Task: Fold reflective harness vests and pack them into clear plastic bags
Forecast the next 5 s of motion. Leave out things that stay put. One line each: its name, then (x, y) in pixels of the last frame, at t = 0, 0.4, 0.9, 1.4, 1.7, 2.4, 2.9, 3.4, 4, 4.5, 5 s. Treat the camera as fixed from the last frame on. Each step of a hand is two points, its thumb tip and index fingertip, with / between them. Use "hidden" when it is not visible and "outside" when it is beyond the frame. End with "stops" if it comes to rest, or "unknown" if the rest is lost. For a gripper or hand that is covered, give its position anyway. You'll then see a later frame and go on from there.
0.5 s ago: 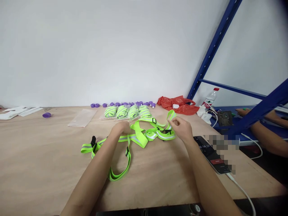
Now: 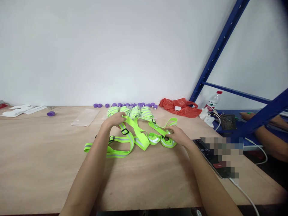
neon green reflective harness vest: (136, 136) (136, 136) (139, 140) (140, 137) (139, 138) (135, 129) (139, 128) (138, 134) (143, 133) (141, 136) (153, 122)
left hand: (125, 121)/(127, 118) (128, 126)/(127, 124) (144, 135)/(137, 130) (140, 137)/(136, 126) (139, 135)/(137, 125) (129, 117)/(129, 115) (130, 118)/(124, 120) (131, 112)/(133, 111) (134, 109)/(140, 107) (143, 114)/(152, 113) (134, 106)/(138, 104)
right hand: (165, 134)/(163, 129) (171, 125)/(170, 124) (164, 132)/(165, 132) (178, 119)/(178, 120) (177, 120)/(176, 119) (185, 118)/(186, 116) (205, 115)/(207, 115) (191, 157)/(190, 160) (164, 128)/(163, 124) (149, 116)/(144, 116) (169, 92)/(166, 91)

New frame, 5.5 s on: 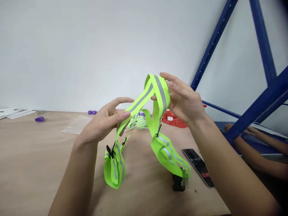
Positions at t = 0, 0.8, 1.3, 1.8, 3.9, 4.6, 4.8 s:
neon green reflective harness vest: (151, 126) (132, 149) (128, 162) (141, 163) (148, 156) (129, 136) (135, 150)
left hand: (133, 112)/(134, 103) (128, 101)/(129, 108) (144, 123)/(140, 130) (144, 139)/(142, 146) (144, 147)/(138, 151) (105, 86)/(102, 92) (121, 101)/(120, 105)
right hand: (167, 81)/(158, 76) (145, 121)/(141, 108) unknown

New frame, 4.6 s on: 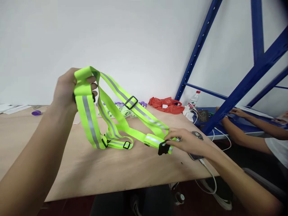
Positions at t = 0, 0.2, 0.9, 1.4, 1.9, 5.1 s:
neon green reflective harness vest: (118, 119) (128, 133) (132, 135) (133, 136) (124, 137) (119, 139)
left hand: (89, 71)/(86, 77) (112, 89)/(111, 93) (115, 135)/(115, 132) (113, 133)/(113, 130) (84, 132)/(84, 133) (50, 132)/(51, 126)
right hand: (165, 142)/(163, 143) (162, 137)/(166, 142) (174, 151)/(169, 143) (166, 156)/(161, 146) (167, 148)/(165, 135) unknown

